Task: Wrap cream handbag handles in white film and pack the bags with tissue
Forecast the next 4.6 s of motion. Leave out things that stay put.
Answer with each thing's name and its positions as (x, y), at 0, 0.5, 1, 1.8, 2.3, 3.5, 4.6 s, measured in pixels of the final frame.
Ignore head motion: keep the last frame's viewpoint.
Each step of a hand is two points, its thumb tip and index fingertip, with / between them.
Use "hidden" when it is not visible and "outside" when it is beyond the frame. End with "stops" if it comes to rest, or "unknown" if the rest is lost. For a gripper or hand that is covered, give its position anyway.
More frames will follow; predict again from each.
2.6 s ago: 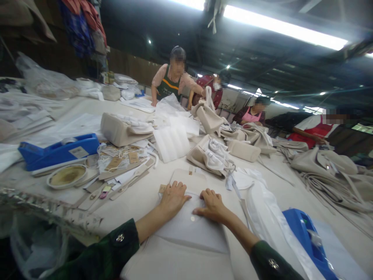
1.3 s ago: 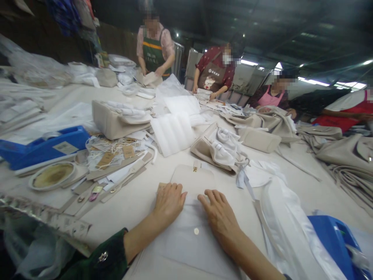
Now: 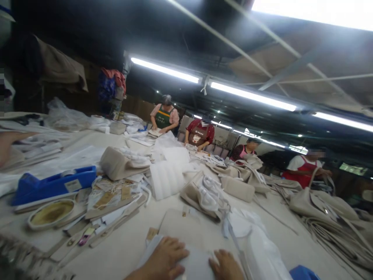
cream handbag with flap and clasp: (184, 253) outside outside outside (177, 248) outside outside
white tissue sheet: (195, 263) outside outside outside (178, 259) outside outside
left hand: (184, 270)/(191, 253) (184, 263)/(191, 253) (181, 263)/(191, 254) (181, 266)/(189, 258) (179, 268)/(188, 261) (182, 261)/(190, 257) (181, 261)/(189, 259)
right hand: (218, 256)/(211, 246) (191, 269)/(185, 270) (189, 275)/(185, 277) (189, 274)/(185, 278) (190, 278)/(181, 276) (189, 273)/outside (189, 274)/outside

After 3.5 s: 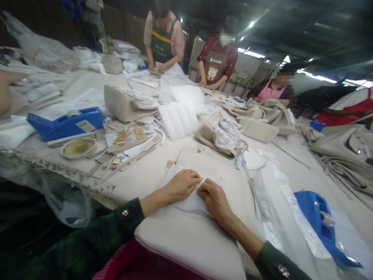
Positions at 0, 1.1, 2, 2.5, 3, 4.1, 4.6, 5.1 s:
cream handbag with flap and clasp: (191, 214) (192, 213) (191, 213) (191, 213) (192, 214) (190, 210) (187, 204) (191, 215)
white tissue sheet: (191, 196) (191, 197) (192, 196) (192, 197) (192, 198) (202, 200) (202, 197) (206, 201)
left hand: (197, 184)/(204, 182) (196, 184)/(204, 183) (197, 185)/(204, 182) (197, 184)/(204, 181) (196, 184)/(204, 182) (200, 198)/(206, 185) stops
right hand: (204, 192)/(200, 196) (203, 192)/(200, 196) (207, 194)/(201, 195) (205, 192)/(203, 196) (205, 195)/(204, 201) (210, 172)/(201, 168) (200, 147)/(202, 147) (208, 168)/(206, 169)

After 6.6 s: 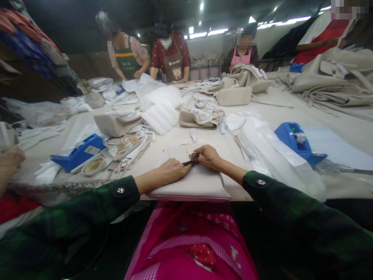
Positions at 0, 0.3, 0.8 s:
right hand: (196, 158)/(193, 160) (196, 160)/(191, 161) (197, 166)/(190, 168)

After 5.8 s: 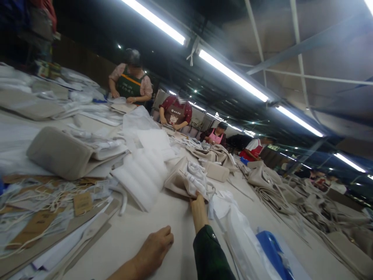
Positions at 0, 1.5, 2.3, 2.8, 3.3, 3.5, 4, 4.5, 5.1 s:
cream handbag with film-wrapped handles: (188, 180) outside outside outside outside outside outside outside outside
left hand: (170, 242)/(171, 249) outside outside/(148, 275) (164, 261)/(161, 246) (145, 267)/(149, 250) outside/(144, 264) outside/(146, 258) outside/(141, 273) outside
right hand: (195, 186)/(195, 186) outside/(149, 258) outside (219, 267)/(210, 249) (181, 260)/(175, 248) (157, 253)/(158, 249) (150, 258)/(154, 252) (153, 254)/(158, 248) (140, 263)/(138, 271)

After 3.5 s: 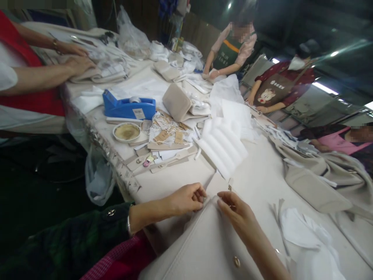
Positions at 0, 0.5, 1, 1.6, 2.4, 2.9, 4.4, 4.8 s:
cream handbag with film-wrapped handles: (213, 245) (211, 235) (213, 236) (208, 237) (209, 232) (210, 244) (215, 246) (219, 249)
left hand: (203, 208)/(206, 198) (201, 216)/(206, 196) (200, 213)/(202, 201) (184, 241)/(184, 237) (180, 247)/(171, 256) (200, 217)/(201, 207) (218, 207)/(208, 197) (214, 205)/(205, 197)
right hand: (219, 200)/(218, 198) (214, 198)/(214, 197) (215, 198)/(217, 198) (204, 194)/(201, 198) (199, 212)/(195, 210) (210, 211)/(208, 192) (248, 241)/(245, 232) (258, 245)/(259, 226)

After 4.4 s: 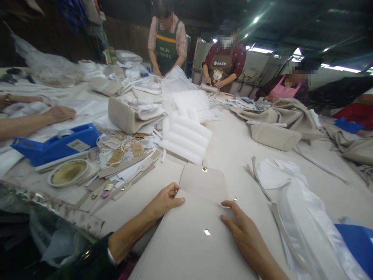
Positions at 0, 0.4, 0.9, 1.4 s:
left hand: (186, 199)/(180, 193) (183, 199)/(177, 195) (172, 206)/(182, 189) (195, 245)/(196, 206)
right hand: (223, 214)/(222, 206) (229, 213)/(227, 195) (185, 254)/(177, 220) (204, 227)/(194, 213)

